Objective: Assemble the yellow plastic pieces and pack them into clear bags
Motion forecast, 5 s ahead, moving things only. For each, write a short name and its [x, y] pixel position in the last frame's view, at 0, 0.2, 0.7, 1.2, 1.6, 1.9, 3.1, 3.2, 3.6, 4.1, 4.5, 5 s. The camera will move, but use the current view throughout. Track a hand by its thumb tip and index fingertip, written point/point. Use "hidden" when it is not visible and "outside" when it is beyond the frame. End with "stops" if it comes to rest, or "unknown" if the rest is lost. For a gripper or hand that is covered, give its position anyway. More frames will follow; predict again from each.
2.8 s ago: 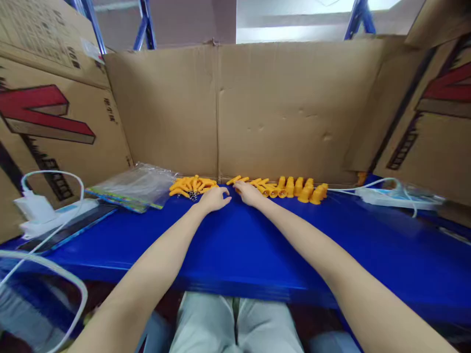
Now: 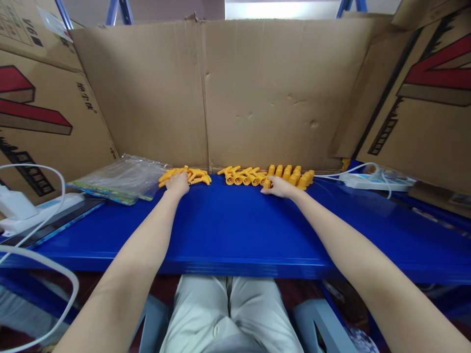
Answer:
yellow T-handle corkscrew: hidden hidden [173, 173] [223, 186] stops
yellow plastic corkscrew sleeve: [267, 183] [266, 184] [264, 184] [263, 184] [261, 185] [259, 185] [246, 186] stops
left hand: [185, 183]/[187, 176] [187, 182]/[189, 174] [186, 168]/[188, 168] [227, 188]/[228, 187] [226, 190]/[227, 187] [216, 185]/[214, 181] [224, 191]/[224, 186] stops
right hand: [262, 191]/[263, 186] [260, 191]/[261, 184] [259, 192]/[260, 183] [258, 192]/[258, 183] [257, 192]/[259, 184] [255, 192]/[257, 183] [247, 190]/[245, 184] [247, 190]/[245, 183] [245, 192]/[241, 185] [246, 188]/[248, 189] [246, 184]/[248, 186] [246, 177]/[251, 192]

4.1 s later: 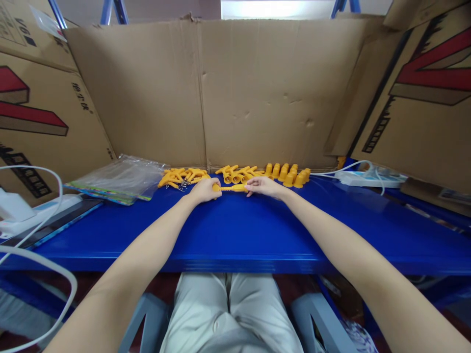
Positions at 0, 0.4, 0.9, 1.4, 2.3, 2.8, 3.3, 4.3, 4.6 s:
left hand: [219, 193]/[220, 189] [219, 192]/[220, 188] [221, 192]/[221, 189] [220, 191]/[220, 188] [225, 192]/[220, 187] [227, 192]/[220, 188] stops
right hand: [243, 187]/[245, 188] [243, 183]/[246, 185] [243, 176]/[249, 191] [243, 191]/[243, 183] [241, 184]/[248, 193] [240, 194]/[237, 183] [240, 193]/[239, 186] [240, 188]/[243, 193] [240, 185]/[241, 192]

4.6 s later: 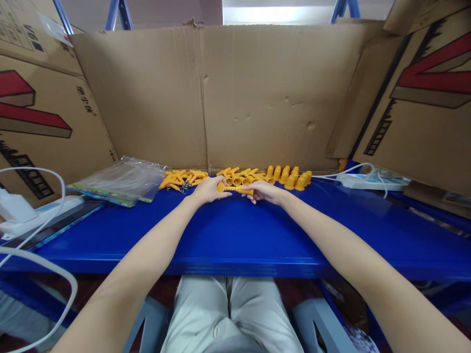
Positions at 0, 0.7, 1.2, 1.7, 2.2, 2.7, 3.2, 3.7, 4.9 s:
yellow T-handle corkscrew: [224, 187] [224, 189] [224, 189] [225, 187] [225, 186] [239, 170] [230, 154] [236, 156] [256, 160]
yellow plastic corkscrew sleeve: [246, 190] [245, 191] [245, 190] [246, 189] [247, 188] [260, 172] [242, 162] [239, 171] [261, 172]
right hand: [241, 187]/[243, 195] [243, 185]/[244, 190] [243, 184]/[244, 190] [244, 183]/[245, 189] [245, 182]/[245, 186] [259, 166]/[258, 166] [235, 164]/[233, 158] [238, 174]/[232, 168] [260, 173]/[255, 169]

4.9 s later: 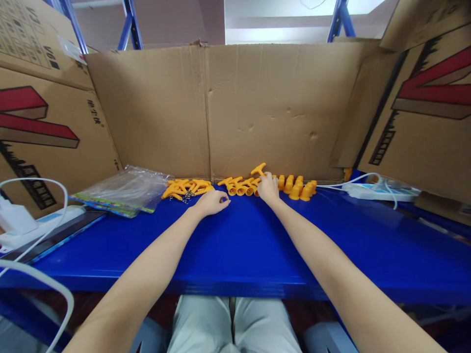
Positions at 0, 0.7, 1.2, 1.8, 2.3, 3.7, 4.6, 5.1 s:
yellow T-handle corkscrew: [259, 170] [260, 178] stops
yellow plastic corkscrew sleeve: [265, 181] [266, 191] stops
yellow plastic corkscrew sleeve: hidden hidden hidden [276, 181] [274, 167] [275, 195] stops
left hand: [228, 202]/[228, 203] [228, 202]/[228, 203] [229, 202]/[228, 203] [229, 202]/[228, 203] [229, 202]/[228, 203] [195, 192]/[194, 185] [192, 189]/[193, 191] [184, 191]/[187, 187]

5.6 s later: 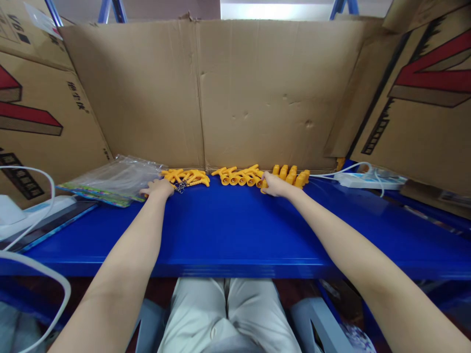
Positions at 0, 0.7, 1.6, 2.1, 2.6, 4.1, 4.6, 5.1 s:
yellow T-handle corkscrew: [152, 191] [204, 183] [216, 192] [219, 187] stops
yellow plastic corkscrew sleeve: [265, 183] [252, 183] [245, 188] [240, 188] stops
left hand: [174, 187]/[172, 180] [206, 188]/[209, 182] [213, 192]/[213, 193] [221, 189]/[222, 189] [217, 190]/[220, 185] [220, 192]/[220, 189] [222, 193]/[220, 189] [224, 193]/[218, 188]
right hand: [262, 191]/[261, 182] [252, 188]/[248, 183] [250, 190]/[244, 186] [242, 192]/[238, 186] [239, 190]/[238, 184] [243, 180]/[246, 192] [242, 177]/[245, 193] [246, 173]/[244, 194]

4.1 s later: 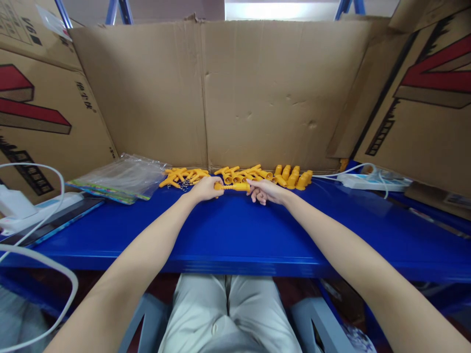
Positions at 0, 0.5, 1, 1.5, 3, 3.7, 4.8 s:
right hand: [245, 179]/[248, 192] [245, 176]/[247, 192] [249, 173]/[247, 193] [243, 191]/[244, 184] [245, 184]/[246, 187] [244, 186]/[245, 187] [243, 182]/[245, 189]

